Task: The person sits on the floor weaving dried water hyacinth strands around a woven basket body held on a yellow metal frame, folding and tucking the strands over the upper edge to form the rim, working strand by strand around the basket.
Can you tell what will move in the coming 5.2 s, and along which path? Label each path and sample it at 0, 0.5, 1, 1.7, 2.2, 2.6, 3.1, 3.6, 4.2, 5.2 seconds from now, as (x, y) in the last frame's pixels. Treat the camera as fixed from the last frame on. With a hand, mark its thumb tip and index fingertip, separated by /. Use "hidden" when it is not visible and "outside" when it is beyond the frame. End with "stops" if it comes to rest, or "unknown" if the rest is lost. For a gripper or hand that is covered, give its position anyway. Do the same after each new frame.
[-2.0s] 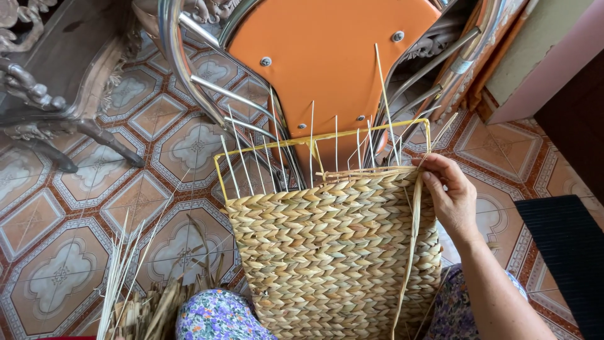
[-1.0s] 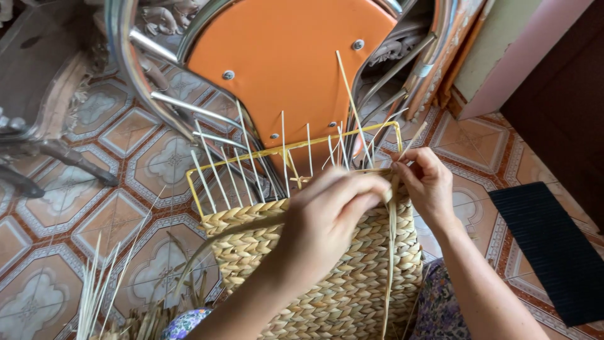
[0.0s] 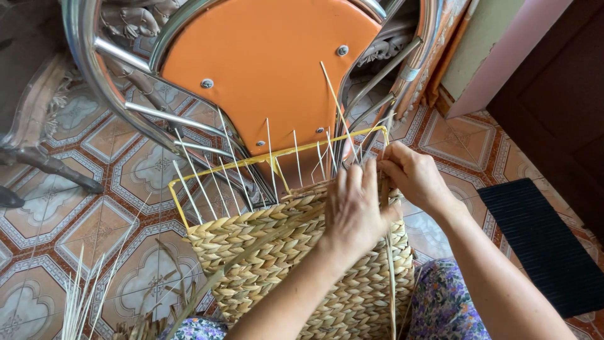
dried water hyacinth strand: (391, 269) (331, 202) (383, 98) (360, 105) (271, 198) (276, 197) hidden hidden hidden hidden
dried water hyacinth strand: (250, 253) (214, 277) (267, 275) (337, 272) (319, 270) (278, 242) (222, 205) (285, 137) (192, 252) (183, 240)
left hand: (383, 188)/(370, 166) (344, 173)/(341, 172) (358, 168)/(356, 182) (374, 185)/(372, 184) (356, 195)/(347, 184) (350, 186)/(352, 181) (351, 182)/(338, 176) (356, 169)/(355, 171) (328, 186)/(317, 187) (345, 194)/(334, 196)
right hand: (382, 165)/(385, 163) (367, 182)/(365, 168) (377, 172)/(376, 165) (372, 172)/(368, 168) (367, 170)/(369, 168) (368, 171)/(366, 165) (353, 179)/(354, 172) (369, 169)/(364, 168) (354, 174)/(358, 171) (346, 178)/(352, 177)

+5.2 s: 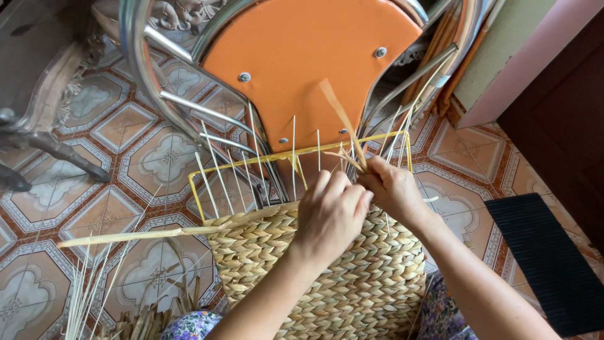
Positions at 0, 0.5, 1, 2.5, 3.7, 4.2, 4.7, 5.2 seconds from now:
dried water hyacinth strand: (208, 229) (215, 315) (320, 266) (307, 179) (290, 304) (285, 263) (301, 265) (313, 283)
left hand: (366, 192)/(354, 194) (365, 180)/(360, 178) (347, 189)/(342, 183) (346, 184)/(346, 188) (325, 199)/(325, 195) (311, 180)/(321, 175) (335, 185)/(337, 176) (337, 206)/(331, 191)
right hand: (363, 178)/(369, 178) (370, 175)/(364, 172) (362, 187)/(355, 180) (362, 177)/(359, 171) (349, 192)/(341, 178) (335, 192)/(336, 187) (346, 182)/(343, 181) (344, 189)/(341, 190)

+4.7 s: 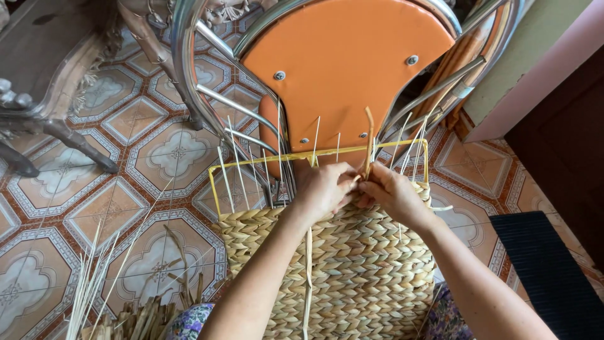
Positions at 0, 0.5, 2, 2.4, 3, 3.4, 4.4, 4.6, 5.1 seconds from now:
dried water hyacinth strand: (309, 264) (320, 283) (324, 266) (324, 266) (324, 266) (324, 266) (286, 219) hidden hidden
dried water hyacinth strand: hidden hidden (131, 313) (299, 236) (258, 231) (250, 221) (233, 252) (303, 184) (366, 68)
left hand: (349, 187)/(352, 178) (353, 208)/(348, 191) (126, 339)/(124, 333) (279, 241)/(280, 233) (355, 189)/(353, 179) (352, 190)/(350, 178) (316, 189)/(306, 197) (309, 157)/(326, 165) (338, 191)/(340, 170)
right hand: (361, 184)/(358, 184) (357, 192)/(354, 192) (410, 219)/(401, 213) (352, 234)/(345, 206) (364, 180)/(359, 175) (366, 198)/(368, 196) (336, 187)/(336, 181) (341, 179)/(341, 174) (341, 179)/(337, 178)

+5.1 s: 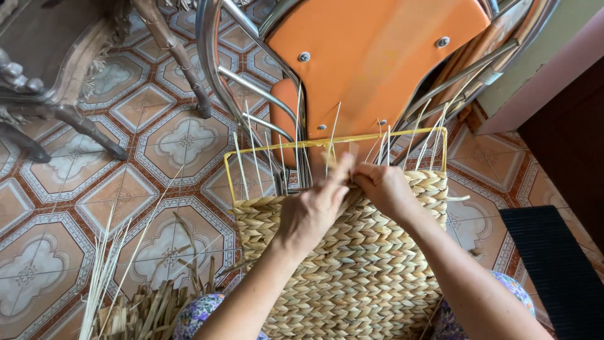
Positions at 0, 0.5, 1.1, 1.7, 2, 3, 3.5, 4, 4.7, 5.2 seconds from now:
woven basket body on yellow metal frame: (343, 244) (343, 244) (345, 246) (344, 247) (344, 247) (344, 250) (341, 250) (339, 249) (332, 246) (340, 250)
dried water hyacinth strand: (387, 61) (244, 205) (228, 220) (224, 215) (234, 211) (267, 182) (414, 173) (358, 159) (294, 209) (290, 226)
left hand: (353, 191)/(357, 169) (348, 199)/(331, 183) (328, 183)/(323, 179) (314, 169)/(304, 161) (338, 205)/(331, 194) (329, 188)/(329, 171) (326, 174)/(325, 168) (317, 185)/(318, 179) (284, 210)/(290, 210) (277, 215)/(279, 211)
right hand: (355, 177)/(350, 177) (353, 176)/(357, 172) (342, 192)/(337, 176) (345, 185)/(349, 183) (348, 191)/(344, 177) (346, 174)/(350, 171) (342, 184)/(339, 182) (388, 196)/(379, 186) (420, 197)/(411, 191) (433, 204)/(434, 191)

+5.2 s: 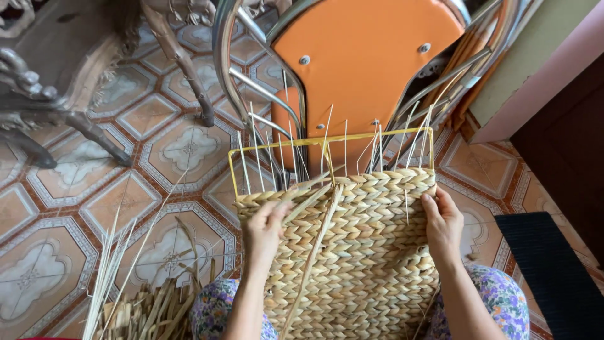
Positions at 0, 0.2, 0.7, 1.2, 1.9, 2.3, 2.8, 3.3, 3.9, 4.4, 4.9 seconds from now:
woven basket body on yellow metal frame: (340, 240) (346, 244) (362, 252) (358, 242) (368, 231) (368, 233) (372, 233) (370, 230) (370, 237) stops
dried water hyacinth strand: (297, 206) (257, 212) (283, 209) (283, 209) (260, 177) (295, 94) (272, 179) (259, 186) (315, 94) (250, 143) (254, 193)
left hand: (282, 206)/(283, 203) (188, 213)/(197, 201) (269, 232)/(262, 216) (320, 242)/(294, 205) (334, 186)/(337, 178) (339, 169)/(344, 159) (327, 175)/(324, 173) (321, 184)/(334, 167) (343, 165)/(346, 166) (319, 180)/(317, 182) (316, 198)/(327, 183)
right hand: (426, 196)/(427, 185) (434, 197)/(431, 188) (464, 201)/(458, 192) (456, 201)/(456, 193) (354, 179)/(354, 160) (366, 171)/(370, 168) (357, 176)/(359, 175) (362, 173)/(360, 164) (352, 173)/(355, 170) (343, 178)/(341, 175) (351, 166)/(351, 162)

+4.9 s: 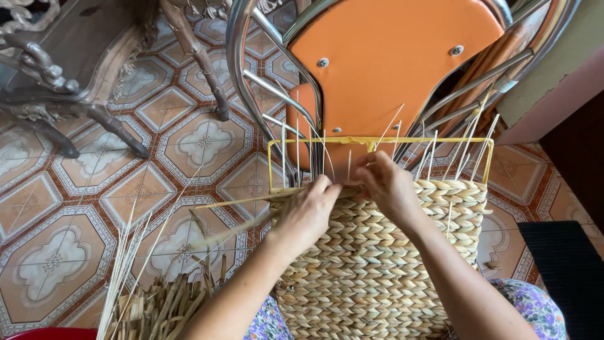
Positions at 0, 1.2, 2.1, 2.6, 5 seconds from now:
woven basket body on yellow metal frame: (377, 248) (380, 245) (381, 249) (380, 254) (384, 236)
dried water hyacinth strand: (255, 199) (235, 208) (276, 137) (271, 151) (263, 205)
left hand: (321, 203)/(333, 188) (313, 191)/(312, 191) (328, 188)/(317, 191) (333, 207)/(332, 201) unknown
right hand: (359, 171)/(359, 168) (341, 182)/(344, 176) (332, 185)/(335, 180) (330, 188)/(331, 180) (329, 187)/(331, 184)

